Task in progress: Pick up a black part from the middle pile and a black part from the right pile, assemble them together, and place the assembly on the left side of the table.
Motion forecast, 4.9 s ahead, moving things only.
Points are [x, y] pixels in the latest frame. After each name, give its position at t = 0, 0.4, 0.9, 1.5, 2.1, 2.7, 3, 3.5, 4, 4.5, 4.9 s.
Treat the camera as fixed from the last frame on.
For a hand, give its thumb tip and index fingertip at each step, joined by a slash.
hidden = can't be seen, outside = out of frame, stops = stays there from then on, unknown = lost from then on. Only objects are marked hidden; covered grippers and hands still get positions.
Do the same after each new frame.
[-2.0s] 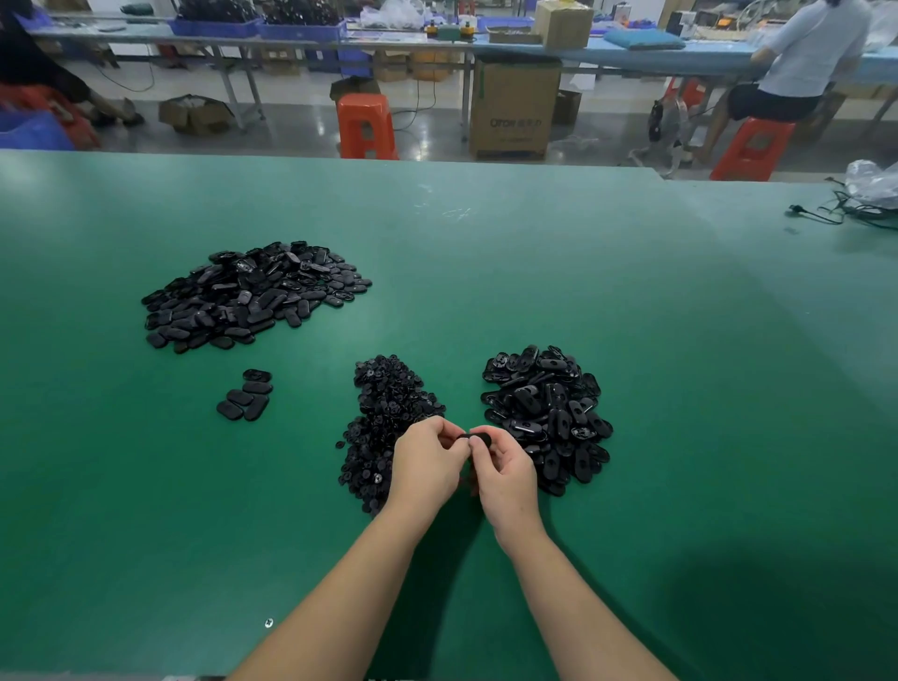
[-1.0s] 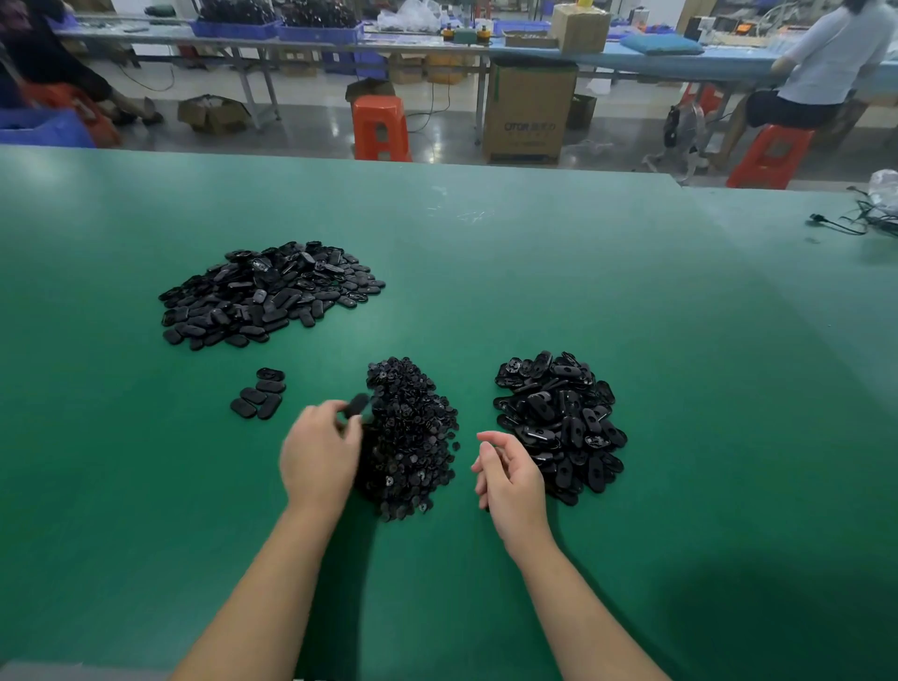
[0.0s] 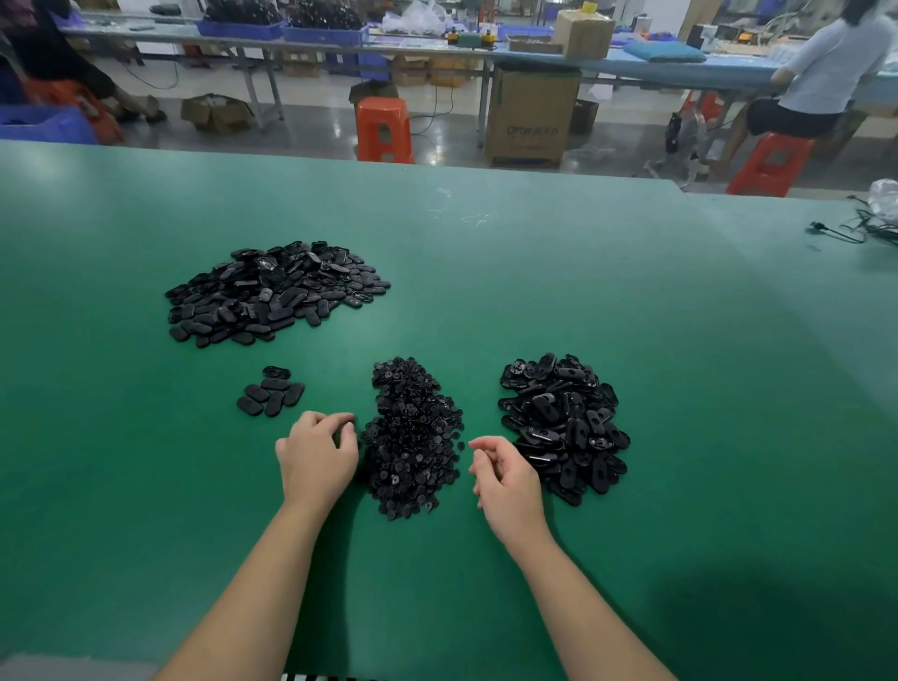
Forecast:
black oval plastic shell: hidden hidden hidden [525, 399] [492, 428] [476, 452] [483, 446] stops
small round black button: hidden hidden hidden hidden [352, 427] [356, 426] [404, 424] [474, 436] hidden hidden hidden
left hand: [344, 424]/[350, 419] [356, 438]/[358, 433] [357, 437]/[357, 441] [348, 430]/[350, 431] [347, 437]/[354, 431] [348, 433]/[354, 426] [398, 433]/[406, 424] [468, 445]/[475, 440] [474, 442]/[480, 443] [476, 445]/[485, 448] [484, 450]/[481, 448]
right hand: [478, 455]/[466, 452] [538, 424]/[533, 422] [545, 433]/[552, 422] [520, 412]/[516, 402] [485, 441]/[496, 411] [477, 455]/[479, 442] [489, 449]/[490, 450] [497, 451]/[486, 437] [491, 451]/[479, 436] [493, 453]/[478, 441] [491, 455]/[482, 448]

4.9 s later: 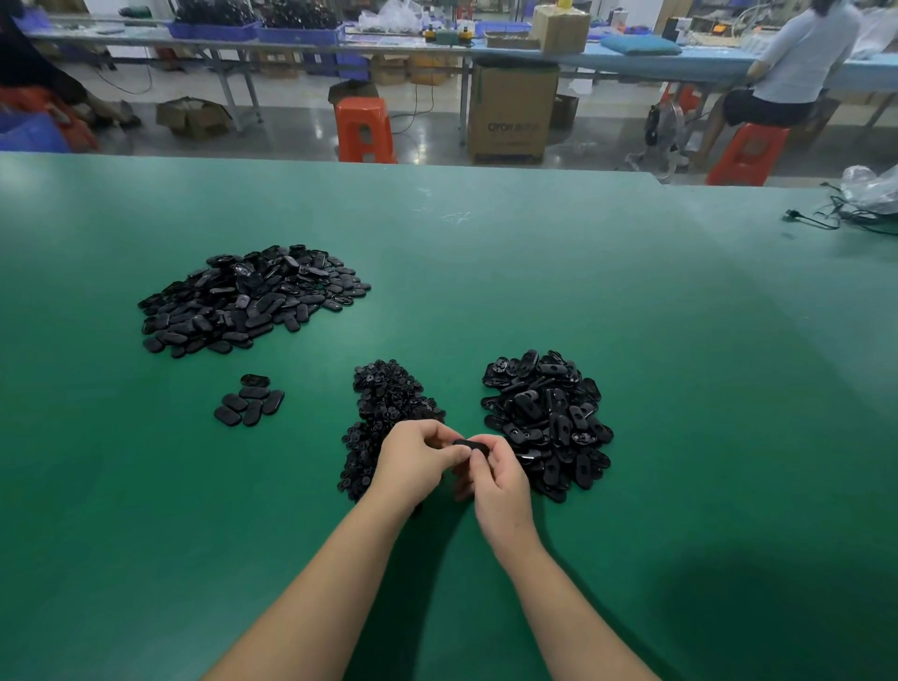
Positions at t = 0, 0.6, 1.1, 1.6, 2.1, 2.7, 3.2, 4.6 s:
black oval plastic shell: [471, 447] [476, 448] [475, 448] [324, 418] [264, 419] stops
left hand: [466, 451]/[463, 449] [464, 451]/[462, 457] [464, 455]/[468, 449] [319, 423]/[314, 417] [268, 442]/[266, 430] [339, 440]/[352, 428] [333, 443]/[345, 430] [333, 437]/[344, 427]
right hand: [474, 455]/[464, 449] [478, 454]/[465, 450] [477, 447]/[471, 450] [474, 447]/[463, 442] [468, 450]/[459, 447] [465, 449]/[458, 446] [504, 428]/[520, 424] [474, 430]/[479, 418]

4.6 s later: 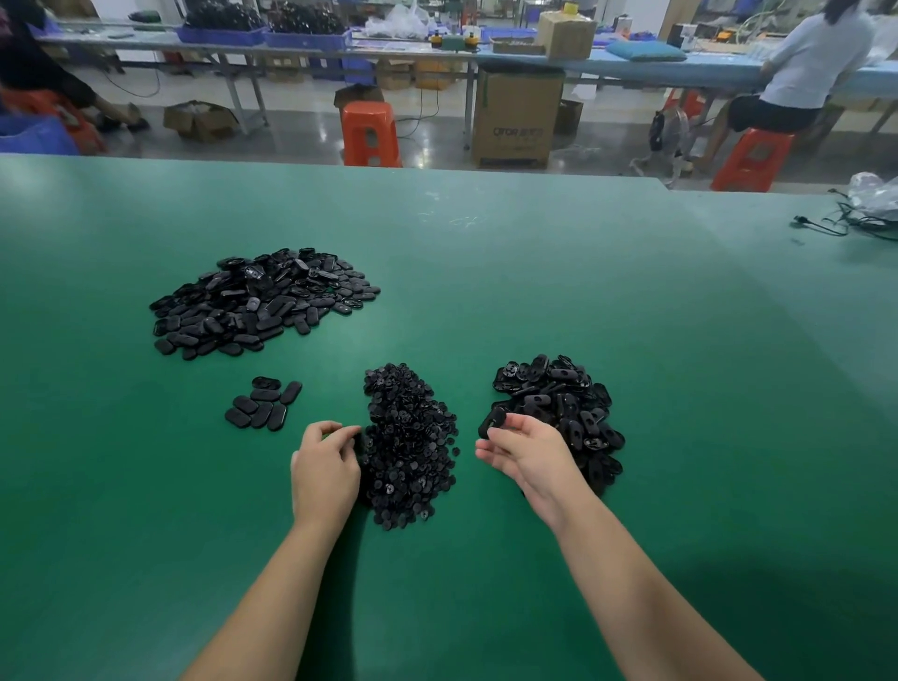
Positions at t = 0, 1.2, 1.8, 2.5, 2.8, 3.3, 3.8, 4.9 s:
black oval plastic shell: [492, 421] [477, 449] [479, 448] [486, 446] [488, 445] [484, 445] [491, 447] [461, 431]
small round black button: hidden [427, 411] [452, 425] [472, 441] hidden hidden hidden hidden
left hand: [344, 441]/[355, 430] [419, 413]/[428, 415] [448, 427]/[452, 428] [467, 444]/[472, 445] [474, 445]/[479, 447] [482, 449]/[477, 450] [478, 448]/[480, 451] [449, 434]/[452, 419]
right hand: [487, 434]/[492, 422] [483, 451]/[479, 449] [491, 448]/[482, 447] [494, 452]/[477, 440] [493, 452]/[477, 442] [495, 455]/[480, 449] [492, 452]/[481, 452] [490, 447]/[482, 438]

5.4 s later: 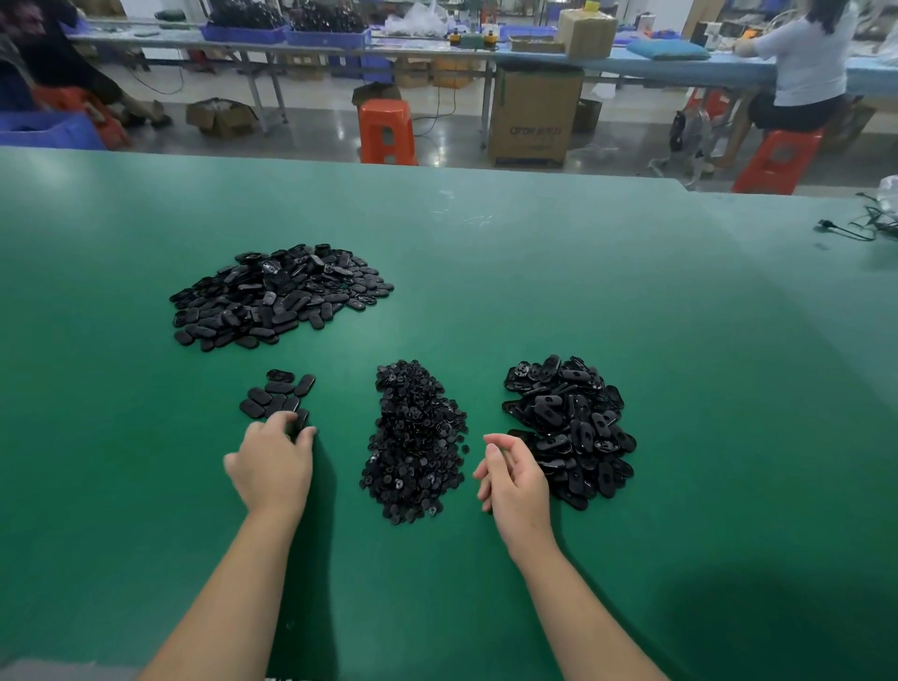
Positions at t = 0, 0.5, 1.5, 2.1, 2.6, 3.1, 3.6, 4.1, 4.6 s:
black oval plastic shell: hidden hidden hidden hidden [486, 426] [485, 447] [484, 450] [483, 447] [483, 455]
small round black button: hidden hidden hidden hidden hidden hidden [372, 440] [358, 416] [447, 411]
left hand: [304, 426]/[291, 420] [341, 426]/[346, 417] [367, 439]/[373, 442] [352, 442]/[375, 417] [352, 443]/[374, 423] [362, 433]/[371, 427] [367, 438]/[371, 444] [351, 423]/[361, 416] [442, 423]/[444, 409]
right hand: [490, 448]/[480, 442] [485, 453]/[474, 450] [535, 439]/[523, 425] [515, 431]/[514, 424] [499, 427]/[489, 430] [484, 459]/[485, 436] [489, 457]/[486, 442] [486, 459]/[479, 446] [485, 456]/[487, 433]

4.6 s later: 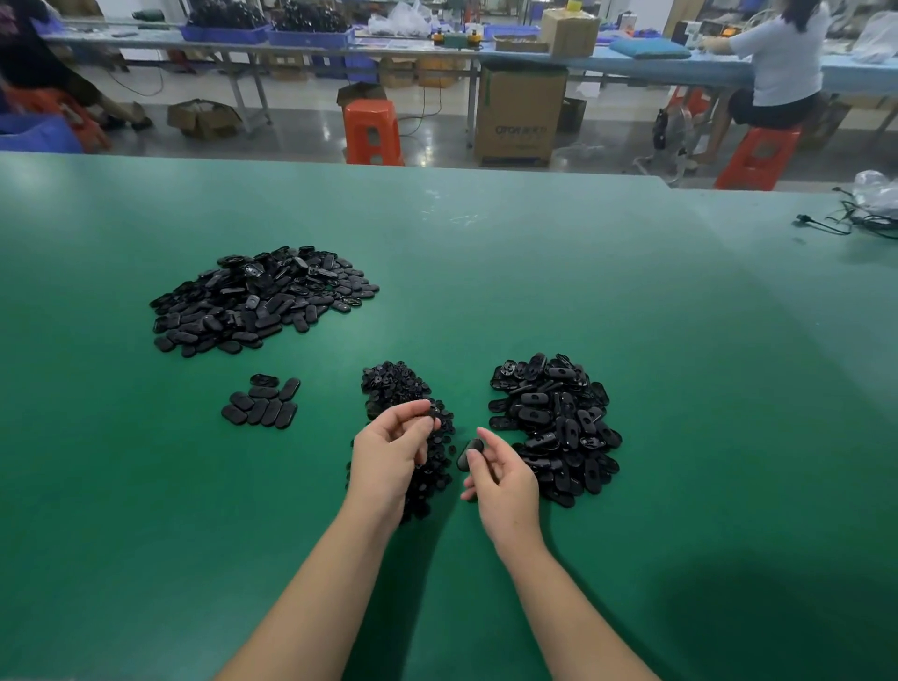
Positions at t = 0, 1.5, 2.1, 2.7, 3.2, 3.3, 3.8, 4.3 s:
left hand: [427, 424]/[429, 410] [470, 438]/[461, 434] [471, 448]/[468, 446] [468, 449]/[469, 447] [459, 447]/[466, 446] [457, 448]/[466, 450] [464, 446]/[469, 449] [461, 447]/[470, 430]
right hand: [472, 455]/[474, 433] [485, 451]/[480, 444] [487, 450]/[469, 444] [475, 456]/[466, 450] [478, 455]/[468, 452] [478, 456]/[469, 451] stops

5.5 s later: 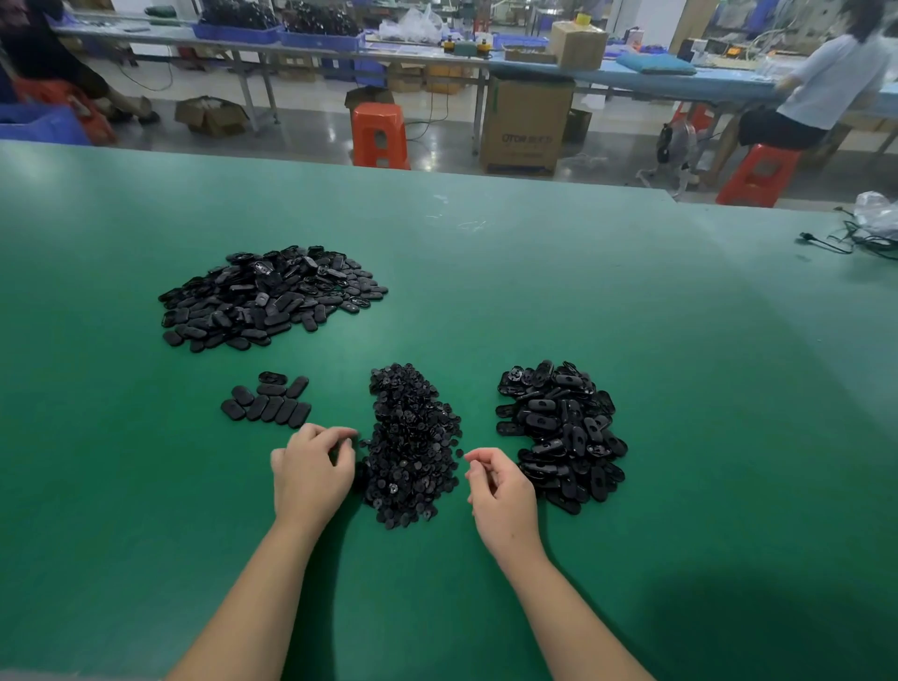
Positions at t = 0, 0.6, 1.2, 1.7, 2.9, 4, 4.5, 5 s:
black oval plastic shell: hidden hidden hidden [544, 393] [461, 459] [469, 454] stops
small round black button: hidden hidden hidden hidden [354, 436] [461, 448] hidden hidden
left hand: [343, 440]/[354, 435] [354, 437]/[359, 439] [350, 437]/[355, 446] [353, 436]/[353, 448] [345, 431]/[350, 438] [455, 448]/[464, 451] stops
right hand: [475, 465]/[462, 464] [522, 420]/[519, 412] [538, 421]/[546, 415] [547, 398]/[544, 373] [472, 465]/[467, 446] [474, 464]/[472, 454] stops

